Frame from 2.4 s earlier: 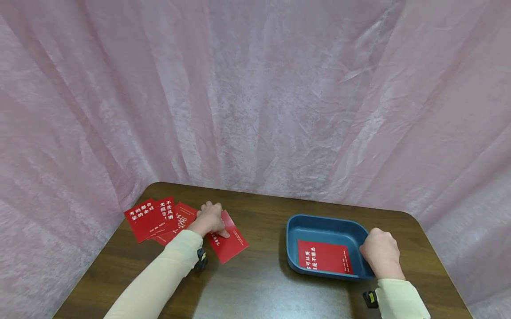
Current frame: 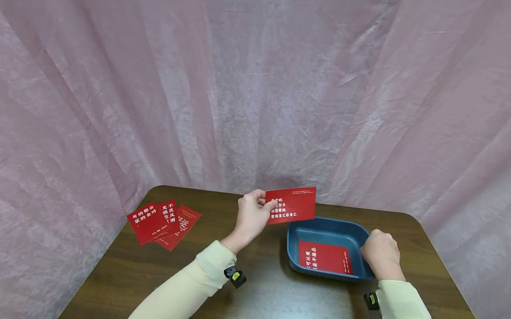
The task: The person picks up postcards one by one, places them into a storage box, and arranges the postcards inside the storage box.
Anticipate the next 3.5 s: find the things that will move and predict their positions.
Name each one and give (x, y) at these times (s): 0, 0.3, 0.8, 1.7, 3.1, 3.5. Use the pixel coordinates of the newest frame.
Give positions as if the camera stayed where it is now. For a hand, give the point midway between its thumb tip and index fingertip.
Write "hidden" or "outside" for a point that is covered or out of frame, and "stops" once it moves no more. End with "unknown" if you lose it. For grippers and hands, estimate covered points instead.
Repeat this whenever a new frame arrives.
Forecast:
red postcard with four lines of small text: (291, 206) (303, 210) (319, 224) (328, 249) (327, 259) (325, 260)
left hand: (272, 199) (283, 205) (300, 219) (311, 243) (308, 251) unknown

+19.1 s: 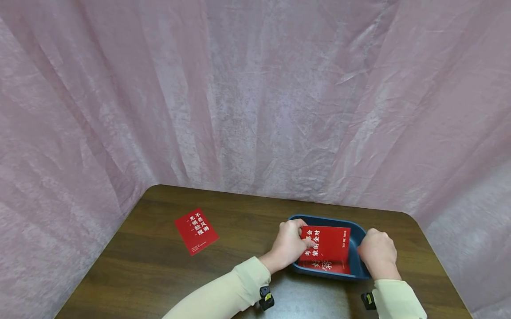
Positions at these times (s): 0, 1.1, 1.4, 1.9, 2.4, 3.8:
red postcard reading 考的都会 蒙的全对: (325, 244) (325, 256) stops
left hand: (310, 234) (307, 249) stops

